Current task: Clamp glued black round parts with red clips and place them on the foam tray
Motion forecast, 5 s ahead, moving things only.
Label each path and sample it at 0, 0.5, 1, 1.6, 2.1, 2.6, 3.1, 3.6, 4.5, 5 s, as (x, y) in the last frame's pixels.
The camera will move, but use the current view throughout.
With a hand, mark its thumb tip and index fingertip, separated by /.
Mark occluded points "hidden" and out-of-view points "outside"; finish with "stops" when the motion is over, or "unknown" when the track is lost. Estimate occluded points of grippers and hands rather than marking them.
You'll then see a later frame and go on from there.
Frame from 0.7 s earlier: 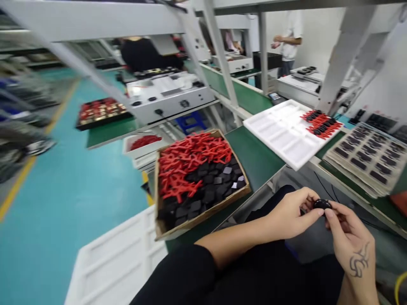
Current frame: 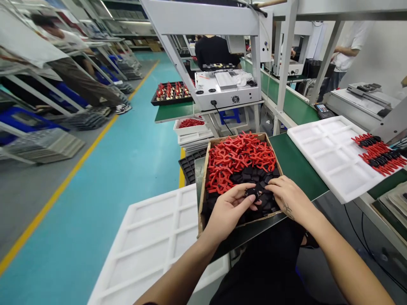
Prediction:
black round part: (252, 195) (249, 194) (247, 195) (249, 195) (247, 195) (242, 194) (241, 193) (245, 192) stops
black square pad: hidden (267, 189) (253, 196) (251, 196) (251, 195) (244, 195) (243, 195) (245, 194) stops
red spring clip: hidden hidden hidden hidden hidden (259, 158) (262, 160) (270, 191) (260, 193) (260, 194)
left hand: (256, 195)/(255, 186) (247, 190)/(253, 184) (245, 192)/(253, 185) (247, 193)/(254, 184) (250, 197)/(254, 187) (245, 194)/(249, 187) (243, 193)/(248, 186) (246, 194)/(249, 185) (248, 196)/(251, 186) (249, 197)/(252, 186)
right hand: (275, 192)/(262, 192) (268, 186)/(266, 182) (256, 200)/(250, 192) (256, 202)/(250, 192) (255, 202)/(247, 193) (255, 159)/(258, 161) (266, 159)/(268, 162) (273, 190)/(279, 186) (263, 191)/(275, 189) (262, 192)/(274, 190)

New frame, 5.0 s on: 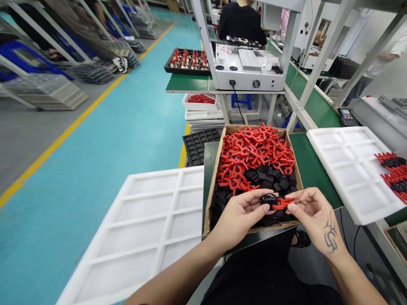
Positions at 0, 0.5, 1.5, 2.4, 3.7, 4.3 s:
black round part: (270, 201) (270, 203) (327, 198) (310, 203) (303, 221) (304, 222)
black square pad: (270, 203) (270, 204) (328, 199) (311, 203) (303, 223) (305, 224)
red spring clip: (284, 203) (283, 206) (339, 209) (322, 213) (313, 226) (314, 228)
red spring clip: hidden hidden (268, 157) (305, 223) (294, 220) (294, 223)
left hand: (274, 207)/(275, 193) (275, 210)/(276, 194) (273, 155)/(271, 158) (308, 224)/(302, 217) (292, 218)/(293, 217) (294, 220)/(294, 217)
right hand: (290, 204)/(301, 203) (290, 208)/(294, 201) (348, 213)/(337, 204) (333, 216)/(319, 207) (319, 228)/(311, 221) (320, 229)/(311, 222)

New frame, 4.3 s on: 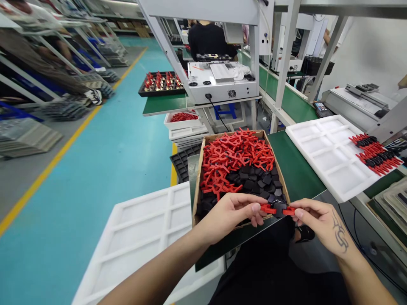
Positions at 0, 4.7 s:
black round part: (279, 208) outside
black square pad: (279, 209) outside
red spring clip: (290, 211) outside
red spring clip: (268, 209) outside
left hand: (265, 206)/(269, 205) outside

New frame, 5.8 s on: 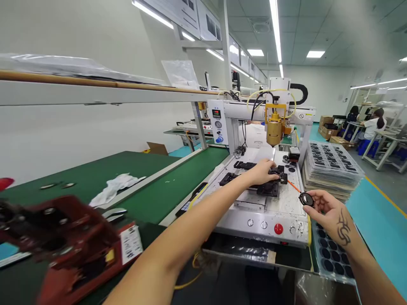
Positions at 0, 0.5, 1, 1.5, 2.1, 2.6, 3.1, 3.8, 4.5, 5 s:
black round part: (307, 199) (311, 188) (279, 175) (281, 176) (272, 178) (272, 178) (272, 178) hidden hidden hidden
black round part: hidden (279, 173) (257, 168) (225, 204) (237, 275) (220, 283) (214, 270) (227, 257) (201, 302) outside
black round cover: hidden hidden hidden hidden hidden hidden hidden hidden (225, 282) (219, 300)
left hand: (278, 178)/(275, 171) (283, 175)/(281, 172) (259, 174)/(260, 165) (225, 213)/(230, 197) (237, 288)/(242, 268) (222, 299)/(225, 276) (214, 283)/(217, 270) (230, 265)/(229, 253) outside/(207, 287) outside/(199, 294)
right hand: (303, 207)/(306, 197) (308, 192)/(310, 186) (277, 180)/(280, 175) (276, 177)/(277, 178) (297, 229)/(306, 223) (233, 260)/(224, 258) (227, 263)/(222, 260) (253, 279)/(247, 279) (223, 280)/(228, 276) (218, 291)/(228, 298)

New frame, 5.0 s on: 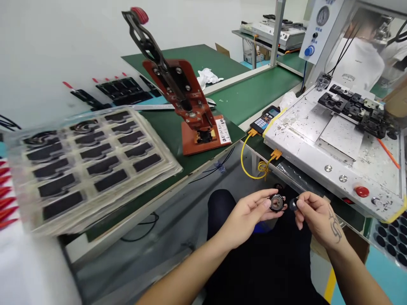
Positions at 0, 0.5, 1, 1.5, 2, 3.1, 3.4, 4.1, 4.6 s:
black round part: (277, 202) (276, 205) (276, 204) (276, 206) (277, 206) (279, 207) (278, 207) (274, 198) (268, 201)
black round cover: (293, 204) (293, 207) (295, 207) (292, 204) (279, 205) (279, 206) (278, 205) (274, 197) (268, 199)
left hand: (272, 201)/(278, 191) (271, 202)/(278, 193) (271, 203)/(278, 193) (272, 205)/(279, 193) (275, 206)/(282, 194) (278, 207)/(284, 195) (280, 211)/(284, 197) (271, 207)/(267, 189) (269, 207)/(266, 204)
right hand: (297, 200)/(298, 207) (297, 203)/(300, 211) (299, 202)/(302, 211) (296, 201)/(297, 209) (287, 205)/(289, 211) (284, 205)/(287, 213) (284, 207)/(286, 214) (276, 199)/(278, 200) (272, 201)/(272, 199)

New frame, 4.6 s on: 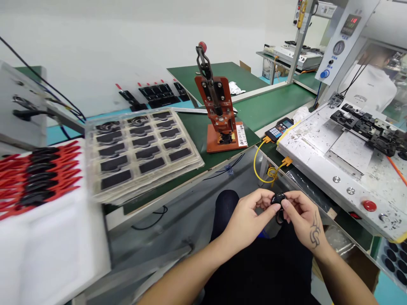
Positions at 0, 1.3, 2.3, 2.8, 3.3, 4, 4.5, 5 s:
black round part: (279, 200) outside hidden hidden hidden hidden hidden hidden
black round cover: (279, 198) outside hidden hidden hidden hidden hidden hidden
left hand: (279, 205)/(276, 202) outside/(103, 284) unknown
right hand: (282, 200)/(281, 199) (111, 284)/(118, 273) unknown

